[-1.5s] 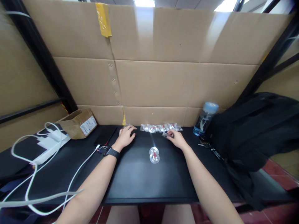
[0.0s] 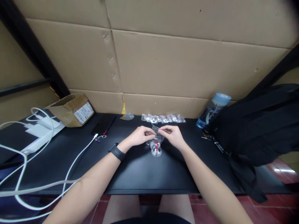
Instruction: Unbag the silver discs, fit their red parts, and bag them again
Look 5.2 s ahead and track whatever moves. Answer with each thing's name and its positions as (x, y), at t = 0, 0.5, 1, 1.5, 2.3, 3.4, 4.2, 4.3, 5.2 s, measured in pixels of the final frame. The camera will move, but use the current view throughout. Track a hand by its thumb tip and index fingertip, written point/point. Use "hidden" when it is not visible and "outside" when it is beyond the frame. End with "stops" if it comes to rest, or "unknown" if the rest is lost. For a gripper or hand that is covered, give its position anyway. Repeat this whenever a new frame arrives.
small clear plastic bag: (156, 133) (156, 133) (155, 130) (156, 125) (128, 116) stops
clear bag of silver discs: (154, 119) (154, 119) (154, 119) (154, 119) (154, 119) (156, 125) (158, 130) (159, 129) (161, 125)
left hand: (156, 137)/(157, 136) (156, 134)/(156, 134) (153, 130)/(151, 121) (156, 135)/(158, 135) (133, 121)/(134, 116) (139, 123)/(140, 119) (153, 137)/(157, 134) (153, 137)/(157, 134) (156, 128)/(154, 121)
right hand: (158, 132)/(158, 131) (160, 134)/(160, 127) (160, 131)/(163, 121) (159, 131)/(158, 123) (161, 132)/(159, 129) (159, 132)/(157, 126) (163, 124)/(160, 126) (163, 123)/(161, 125) (167, 120)/(165, 121)

